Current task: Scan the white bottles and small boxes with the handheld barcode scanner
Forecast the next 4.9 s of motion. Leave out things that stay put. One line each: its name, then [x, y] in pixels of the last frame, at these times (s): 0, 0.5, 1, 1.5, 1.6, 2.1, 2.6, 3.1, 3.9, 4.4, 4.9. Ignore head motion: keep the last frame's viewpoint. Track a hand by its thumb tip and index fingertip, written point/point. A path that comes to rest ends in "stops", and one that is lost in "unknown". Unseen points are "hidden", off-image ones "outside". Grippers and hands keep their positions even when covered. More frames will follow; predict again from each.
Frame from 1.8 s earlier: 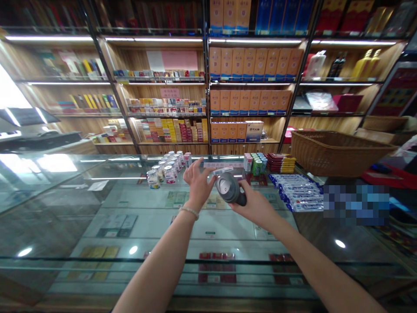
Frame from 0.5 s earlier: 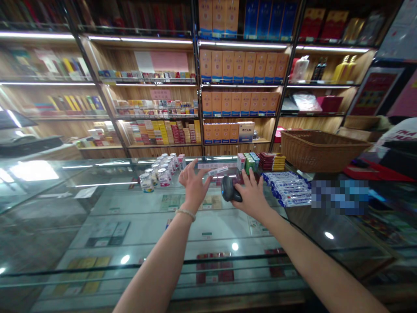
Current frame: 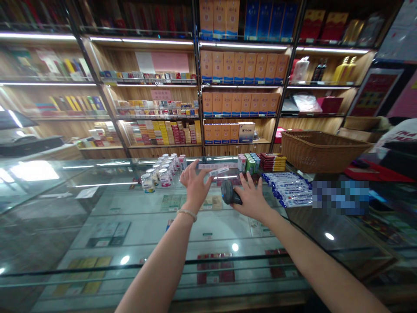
small pink and white box: [219, 171] [219, 171] [219, 171] [221, 174] [221, 174] [215, 172] [212, 171] [206, 169] [183, 172] [177, 175] [179, 173]
left hand: [211, 177]/[210, 172] [211, 175]/[210, 171] [212, 176]/[211, 171] [220, 180]/[216, 175] [219, 181]/[217, 176] [215, 179]/[210, 175] [212, 178]/[209, 173] [206, 179]/[202, 175] [183, 181]/[182, 172] [180, 177]/[178, 175] [178, 178]/[177, 176]
right hand: [231, 204]/[234, 193] [225, 173]/[230, 168] [227, 168]/[227, 169] [228, 169]/[228, 167] [227, 170]/[227, 167] [222, 169]/[219, 162] [215, 167]/[216, 161] [206, 167]/[208, 163] [183, 167]/[189, 165] [178, 168]/[186, 167] [179, 170]/[183, 168]

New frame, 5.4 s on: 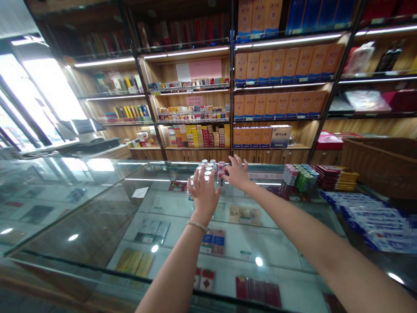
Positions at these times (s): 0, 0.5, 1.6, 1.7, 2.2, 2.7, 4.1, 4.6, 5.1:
small pink and white box: [222, 178] [220, 177] [220, 174] [220, 174] [221, 174] [222, 169] stops
left hand: [217, 187]/[215, 172] [214, 187]/[211, 172] [213, 187]/[209, 173] [214, 187]/[209, 173] [214, 188]/[210, 173] [214, 188]/[211, 171] [261, 178]/[255, 164] [260, 183]/[255, 171] [261, 183]/[256, 171]
right hand: [222, 175]/[225, 174] [221, 179]/[222, 169] [223, 181]/[221, 169] [223, 180]/[222, 168] [223, 180]/[221, 168] [223, 181]/[223, 161] [270, 179]/[270, 162] [286, 176]/[288, 161] [290, 176]/[294, 162]

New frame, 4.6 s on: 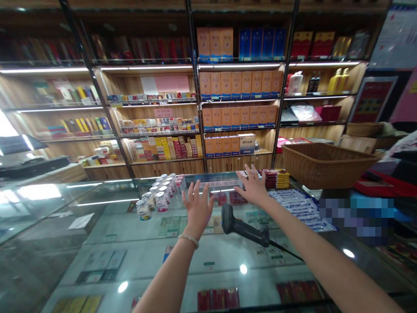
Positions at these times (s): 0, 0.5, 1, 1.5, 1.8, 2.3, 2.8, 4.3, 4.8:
dark gray handheld barcode scanner: [243, 229] [243, 229] [243, 229] [243, 229] [243, 229] [243, 229] [243, 229] [243, 229] [234, 222]
small pink and white box: [243, 184] [243, 184] [243, 184] [243, 182] [233, 184] [216, 188] [210, 189] [205, 204] [196, 201]
left hand: [211, 196]/[207, 185] [212, 196]/[208, 185] [211, 196]/[208, 185] [211, 197]/[207, 186] [210, 196]/[206, 186] [212, 198]/[207, 189] [207, 198]/[204, 193] [199, 210]/[198, 206] [192, 206]/[189, 205]
right hand: [235, 186]/[237, 172] [242, 185]/[244, 172] [245, 184]/[243, 175] [245, 182]/[243, 178] [235, 182]/[236, 179] [218, 184]/[222, 183] [213, 183]/[218, 185] [213, 203]/[213, 199] [228, 239]/[231, 203]

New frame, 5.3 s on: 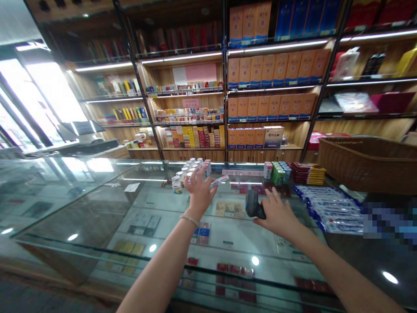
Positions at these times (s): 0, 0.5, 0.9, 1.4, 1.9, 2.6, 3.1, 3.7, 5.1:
dark gray handheld barcode scanner: [257, 206] [271, 184] [261, 189] [242, 208] [242, 206] [258, 197] [253, 203] [263, 214] [253, 213]
right hand: [256, 219]/[262, 204] [266, 192]/[266, 182] [253, 199]/[252, 192] [240, 222]/[239, 203] [242, 222]/[243, 208] [259, 205]/[262, 197] [254, 213]/[255, 201] [247, 205]/[255, 190] [220, 174]/[223, 172]

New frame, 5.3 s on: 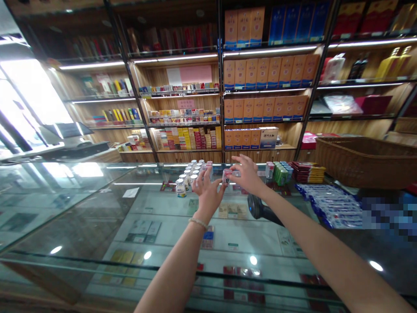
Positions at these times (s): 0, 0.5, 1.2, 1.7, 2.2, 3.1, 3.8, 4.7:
small pink and white box: [225, 177] [223, 180] [213, 180] [209, 179] [208, 181] [207, 179] [206, 177] [206, 175]
left hand: [224, 184]/[223, 183] [224, 185]/[218, 181] [214, 185]/[209, 182] [210, 186]/[206, 179] [211, 191]/[205, 176] stops
right hand: [227, 176]/[229, 173] [224, 178]/[227, 177] [214, 179]/[217, 176] [210, 177]/[212, 175] [208, 179]/[211, 178] [208, 177]/[210, 175] [207, 173]/[209, 172] [208, 174]/[208, 168]

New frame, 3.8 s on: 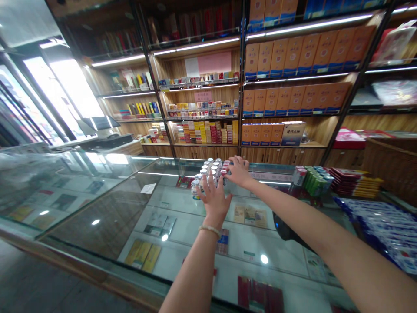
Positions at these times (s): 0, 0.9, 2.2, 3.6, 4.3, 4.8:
left hand: [229, 194]/[222, 177] [230, 194]/[223, 177] [238, 189]/[229, 172] [253, 193]/[249, 177] [259, 189]/[257, 174] [277, 176]/[275, 162]
right hand: [224, 174]/[227, 172] [225, 174]/[226, 167] [245, 178]/[244, 162] [302, 190]/[301, 173] [316, 186]/[318, 170] [325, 185]/[328, 169]

